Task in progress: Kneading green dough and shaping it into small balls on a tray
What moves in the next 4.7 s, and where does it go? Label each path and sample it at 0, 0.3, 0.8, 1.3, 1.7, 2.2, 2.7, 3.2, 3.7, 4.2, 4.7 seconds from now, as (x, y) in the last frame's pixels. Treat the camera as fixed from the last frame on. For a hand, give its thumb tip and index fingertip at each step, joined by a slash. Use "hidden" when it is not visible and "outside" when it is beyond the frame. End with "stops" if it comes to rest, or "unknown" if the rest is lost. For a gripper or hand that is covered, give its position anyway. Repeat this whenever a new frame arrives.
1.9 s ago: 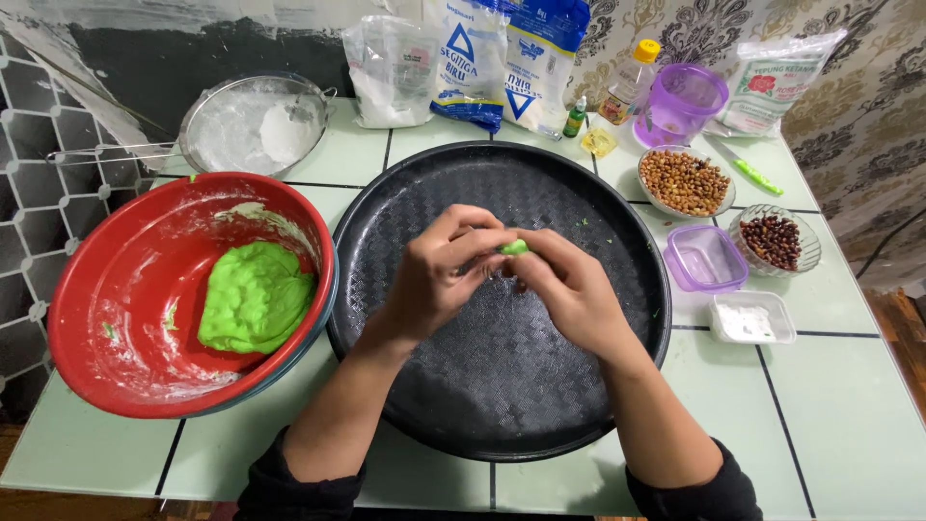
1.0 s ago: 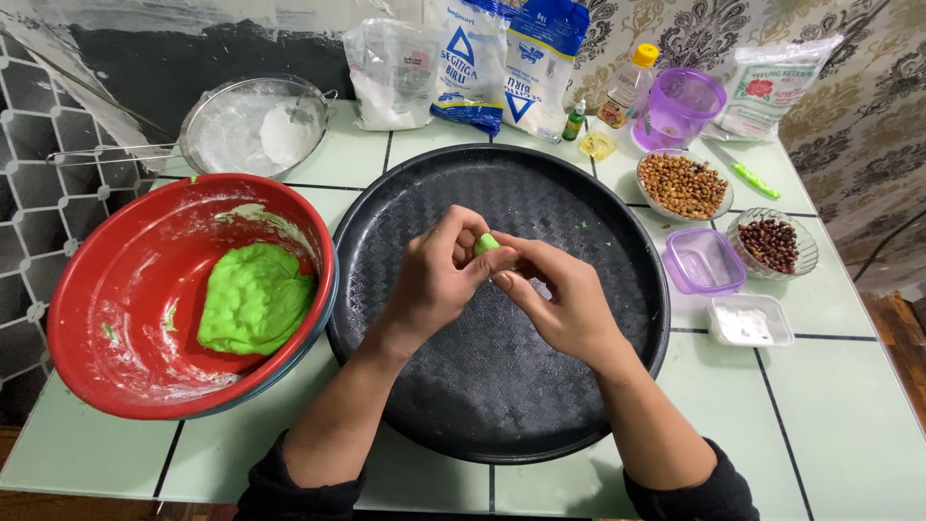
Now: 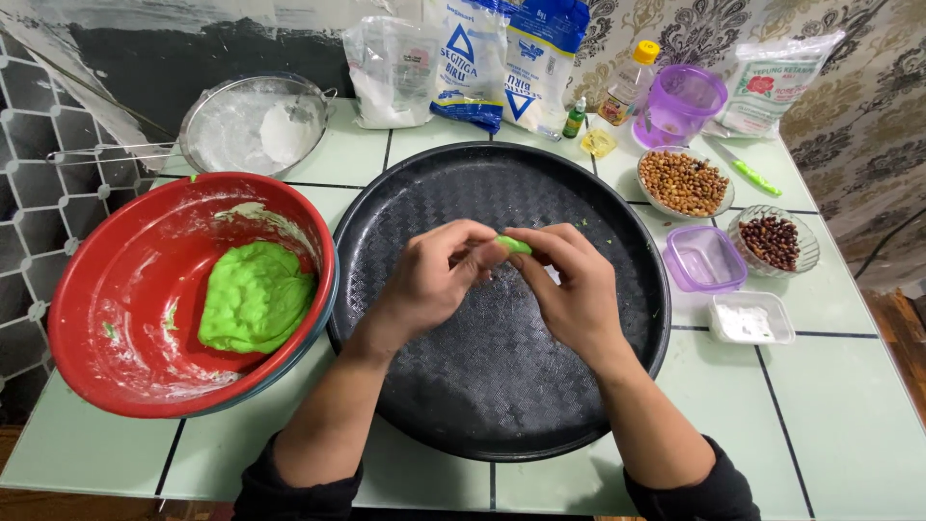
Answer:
left hand: (499, 246)/(503, 244) (505, 249)/(503, 238) (495, 251)/(500, 243) (500, 241)/(503, 247) (513, 279)/(514, 258) (505, 285)/(498, 260) (491, 248)/(493, 248) (498, 251)/(497, 249) (499, 265)/(503, 250) (493, 249)/(501, 249) (498, 253)/(509, 256)
right hand: (514, 257)/(512, 233) (521, 256)/(522, 218) (519, 251)/(520, 225) (512, 262)/(517, 237) (523, 252)/(527, 226) (511, 259)/(512, 233) (507, 266)/(504, 250) (516, 259)/(512, 235) (520, 255)/(514, 237) (526, 257)/(518, 243) (537, 243)/(533, 223)

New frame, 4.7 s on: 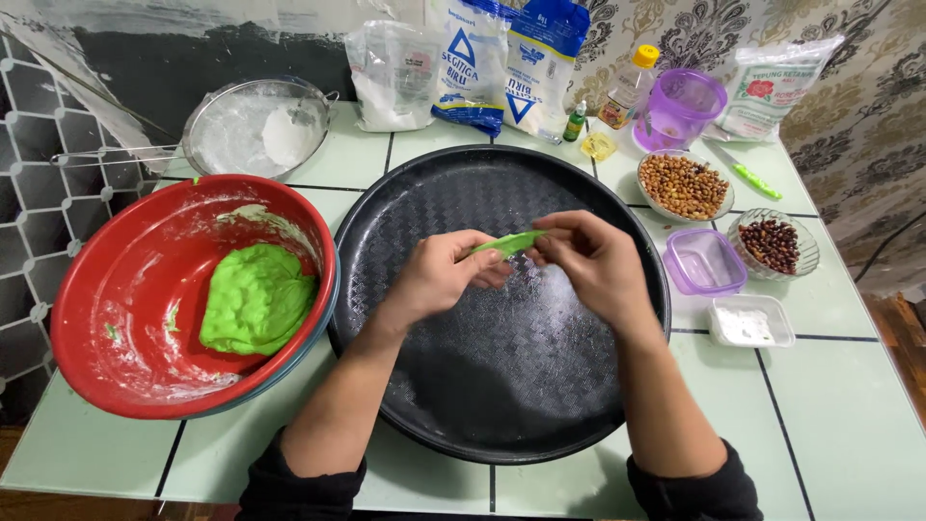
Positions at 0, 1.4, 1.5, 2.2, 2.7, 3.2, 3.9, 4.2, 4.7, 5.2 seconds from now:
small piece of green dough: (511, 243) (471, 229) hidden hidden hidden hidden (530, 245) (524, 240) (495, 238) hidden
left hand: (499, 253)/(511, 257) (392, 155)/(469, 114) (427, 177)/(492, 146) (443, 169)/(516, 152) (438, 185)/(494, 160) (442, 195)/(503, 174) (525, 256)/(540, 224) (483, 209)/(534, 216) (450, 206)/(506, 205) (412, 196)/(501, 177)
right hand: (538, 244)/(535, 223) (460, 245)/(465, 163) (464, 234)/(469, 156) (486, 245)/(484, 181) (487, 254)/(482, 205) (485, 281)/(475, 235) (669, 253)/(686, 265) (658, 239)/(670, 232) (507, 268)/(512, 221) (444, 292)/(427, 235)

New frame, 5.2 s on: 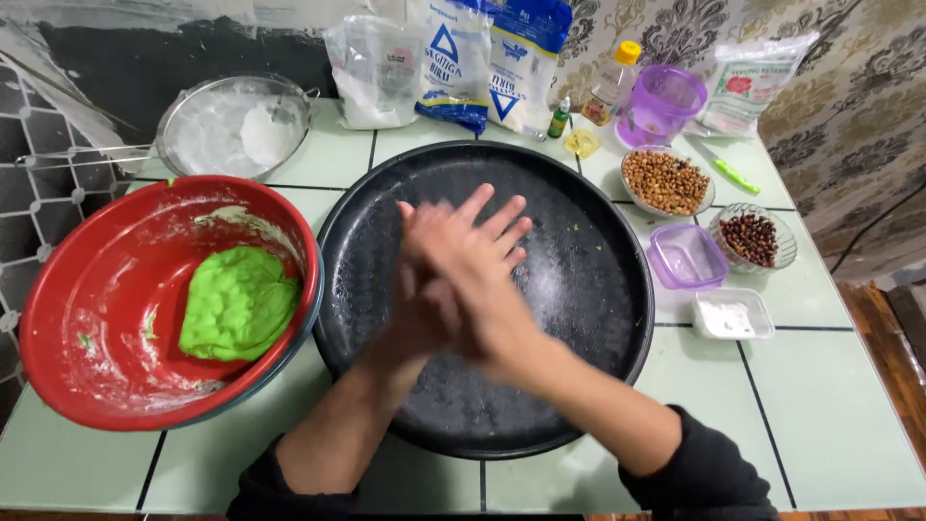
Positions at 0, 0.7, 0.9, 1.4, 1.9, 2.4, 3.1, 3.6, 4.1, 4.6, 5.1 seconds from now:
left hand: (396, 203)/(485, 181) (448, 238)/(515, 208) (400, 201)/(496, 181) (451, 210)/(525, 202) (436, 207)/(511, 195) (433, 216)/(512, 210) (501, 261)/(495, 229) (507, 273)/(503, 257) (481, 265)/(487, 258) (485, 263)/(489, 257) (481, 256)/(485, 252)
right hand: (430, 298)/(412, 242) (453, 278)/(447, 219) (446, 299)/(444, 246) (484, 252)/(497, 202) (428, 327)/(422, 269) (475, 268)/(469, 222) (497, 269)/(506, 256) (511, 265)/(506, 247) (508, 267)/(507, 235) (518, 258)/(513, 238) (496, 276)/(492, 252)

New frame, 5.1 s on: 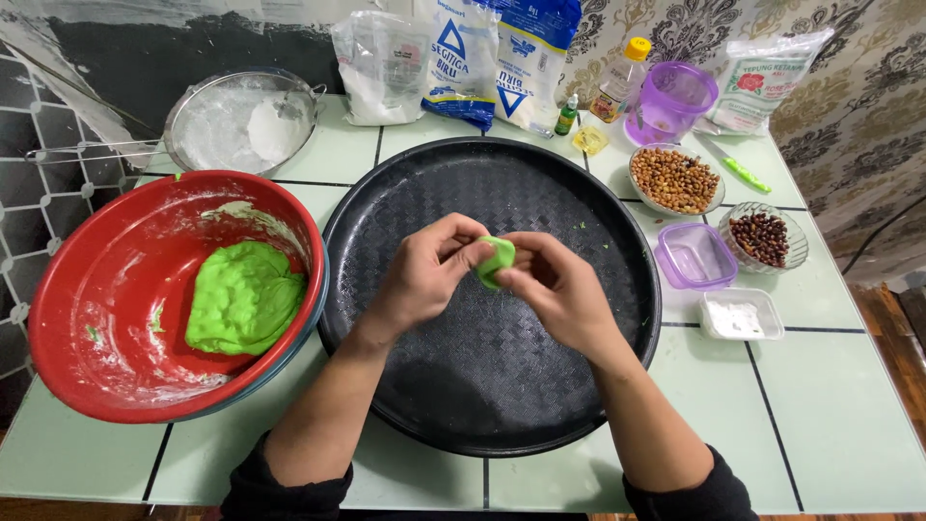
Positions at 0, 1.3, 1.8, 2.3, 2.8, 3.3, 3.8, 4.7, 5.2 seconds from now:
left hand: (490, 249)/(493, 245) (497, 252)/(501, 256) (499, 277)/(503, 257) (484, 226)/(504, 245) (488, 242)/(501, 248) (501, 281)/(512, 258) (485, 252)/(493, 248) (491, 257)/(491, 239) (492, 266)/(493, 237)
right hand: (504, 269)/(501, 245) (510, 262)/(501, 245) (536, 245)/(526, 235) (499, 269)/(495, 245) (520, 260)/(520, 242) (521, 254)/(514, 244) (525, 253)/(515, 241) (525, 250)/(516, 238) (511, 258)/(507, 243)

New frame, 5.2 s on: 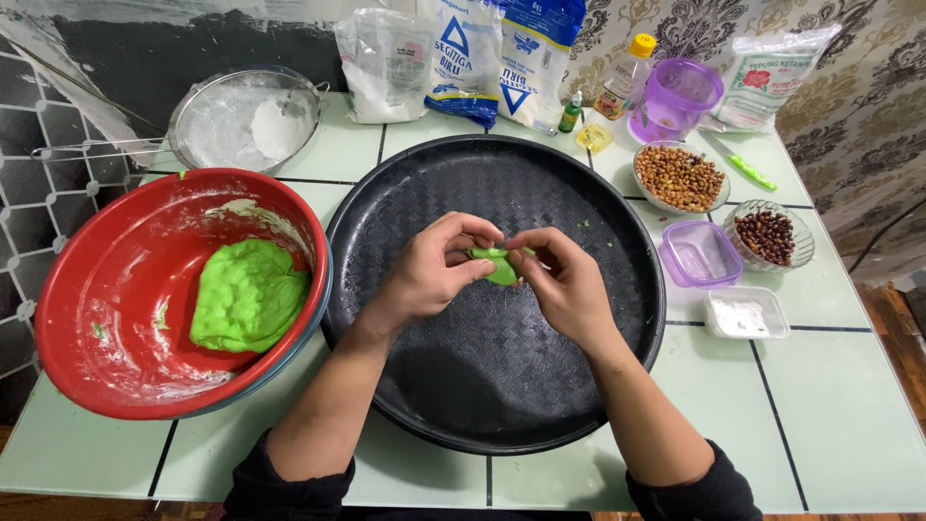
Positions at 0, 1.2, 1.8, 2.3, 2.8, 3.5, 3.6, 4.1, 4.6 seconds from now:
small piece of green dough: (498, 265) (494, 257) (515, 256) (504, 256) (504, 253) (495, 259) (499, 261) (498, 258) (500, 247)
left hand: (495, 264)/(496, 235) (494, 271)/(497, 239) (498, 280)/(507, 259) (496, 247)/(497, 241) (493, 261)/(495, 244) (510, 265)/(504, 251) (508, 265)/(504, 256) (507, 269)/(504, 257) (489, 240)/(496, 233)
right hand: (514, 256)/(510, 241) (505, 264)/(502, 237) (528, 244)/(535, 226) (505, 262)/(503, 240) (504, 263)/(501, 235) (512, 263)/(505, 246) (517, 260)/(506, 243) (516, 259)/(507, 242) (501, 263)/(500, 245)

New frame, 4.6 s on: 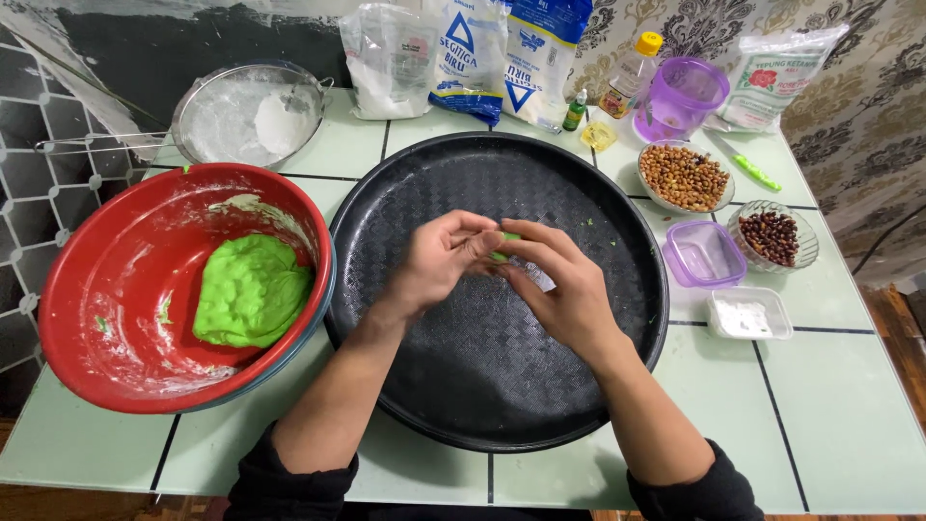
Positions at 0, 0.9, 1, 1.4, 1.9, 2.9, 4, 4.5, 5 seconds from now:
left hand: (493, 237)/(499, 230) (490, 226)/(506, 208) (476, 214)/(503, 205) (485, 207)/(523, 182) (474, 231)/(559, 207) (461, 232)/(538, 215) (433, 193)/(506, 171) (461, 219)/(525, 193) (421, 207)/(509, 190)
right hand: (504, 260)/(504, 243) (505, 256)/(506, 223) (499, 259)/(490, 229) (451, 264)/(463, 189) (450, 341)/(427, 265) (469, 299)/(464, 236) (472, 261)/(470, 206) (460, 267)/(462, 206) (420, 329)/(415, 260)

